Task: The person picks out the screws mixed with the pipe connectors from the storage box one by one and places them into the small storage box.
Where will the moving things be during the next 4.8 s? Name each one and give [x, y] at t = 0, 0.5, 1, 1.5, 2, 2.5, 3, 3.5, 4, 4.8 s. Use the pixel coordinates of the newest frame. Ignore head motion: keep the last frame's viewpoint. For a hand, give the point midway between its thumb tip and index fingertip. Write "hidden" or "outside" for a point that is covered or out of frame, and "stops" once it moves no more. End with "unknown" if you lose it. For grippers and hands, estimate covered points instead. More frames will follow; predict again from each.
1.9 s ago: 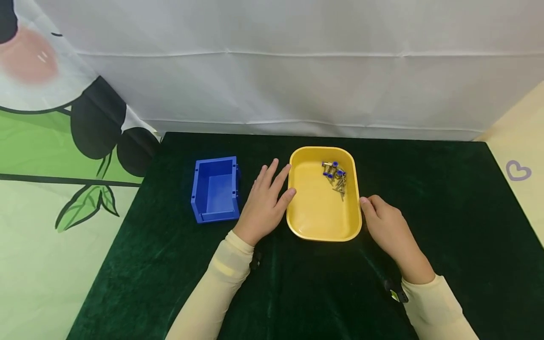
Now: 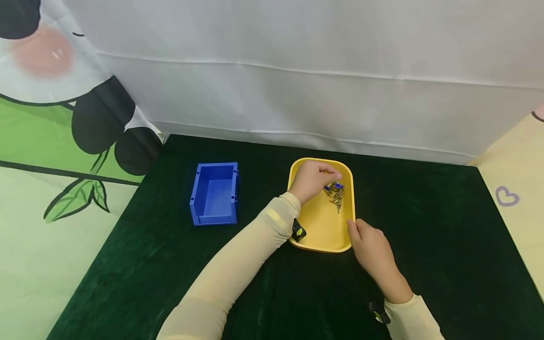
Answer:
small silver screw: hidden hidden hidden hidden hidden [348, 188] [330, 171] [275, 165] [231, 165] hidden
left hand: [332, 176] [333, 188] [333, 200] [335, 204] [338, 199] [338, 188] [321, 170] [266, 165] [222, 165] [221, 166]

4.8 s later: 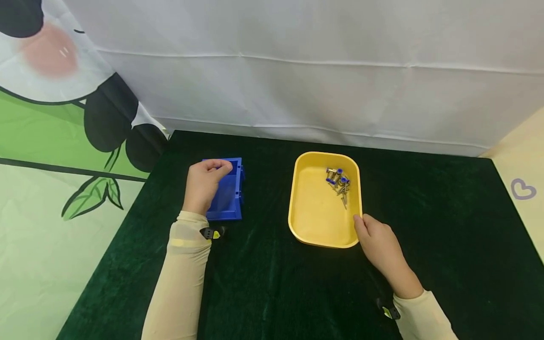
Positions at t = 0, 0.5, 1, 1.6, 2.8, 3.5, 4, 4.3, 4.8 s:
left hand: [224, 164] [257, 168] [299, 175] [328, 167] [329, 184] [337, 190] stops

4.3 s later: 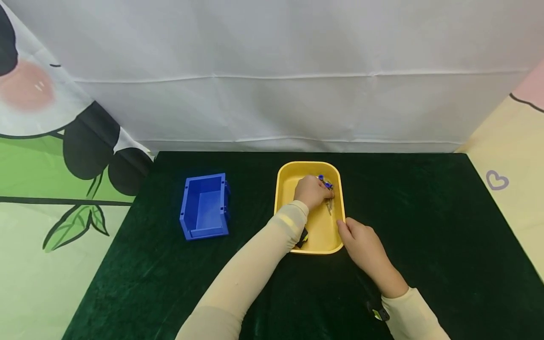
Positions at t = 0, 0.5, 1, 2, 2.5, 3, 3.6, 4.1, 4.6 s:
small silver screw: hidden hidden hidden [309, 181] [282, 185] [242, 186] [216, 192] [213, 196] hidden
left hand: [321, 196] [319, 195] [322, 193] [299, 181] [273, 186] [235, 189] [210, 195] stops

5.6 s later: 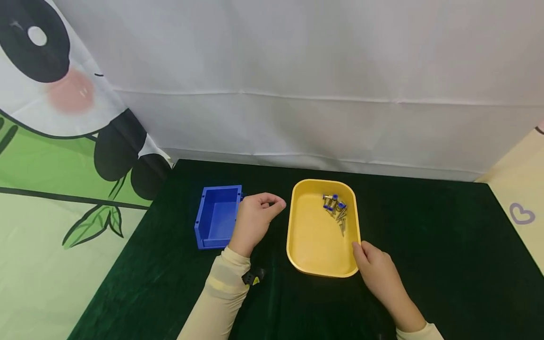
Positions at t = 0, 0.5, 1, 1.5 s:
left hand: [276, 202] [301, 204] [318, 206] [323, 199]

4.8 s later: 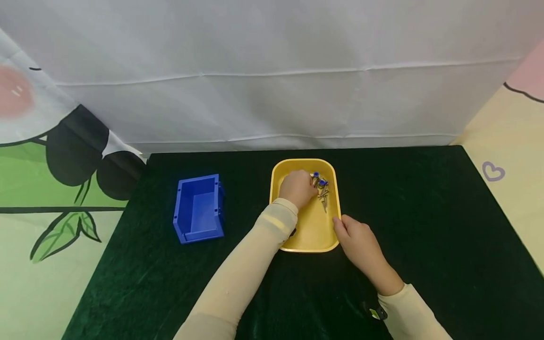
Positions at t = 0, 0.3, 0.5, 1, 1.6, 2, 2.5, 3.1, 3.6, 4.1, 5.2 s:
small silver screw: hidden hidden hidden hidden [319, 188] [311, 190] [274, 177] [253, 180] [230, 181] [208, 182] [204, 190]
left hand: [305, 192] [305, 192] [304, 192] [303, 190] [307, 188] [298, 190] [262, 181] [240, 183] [217, 185] [195, 184] [194, 191]

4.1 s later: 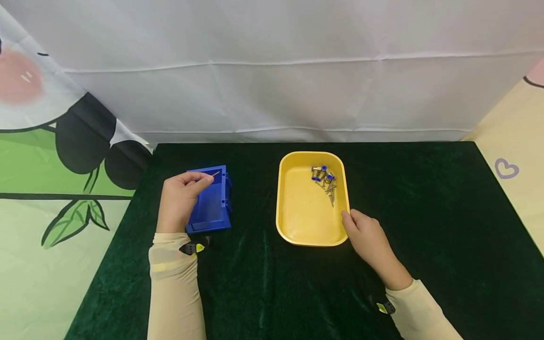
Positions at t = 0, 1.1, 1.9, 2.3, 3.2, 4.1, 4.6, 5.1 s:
small silver screw: [216, 174] [212, 181] [213, 186] hidden hidden hidden hidden hidden
left hand: [203, 175] [202, 183] [204, 187] [204, 186] [255, 185] [295, 182] [307, 179] [314, 169]

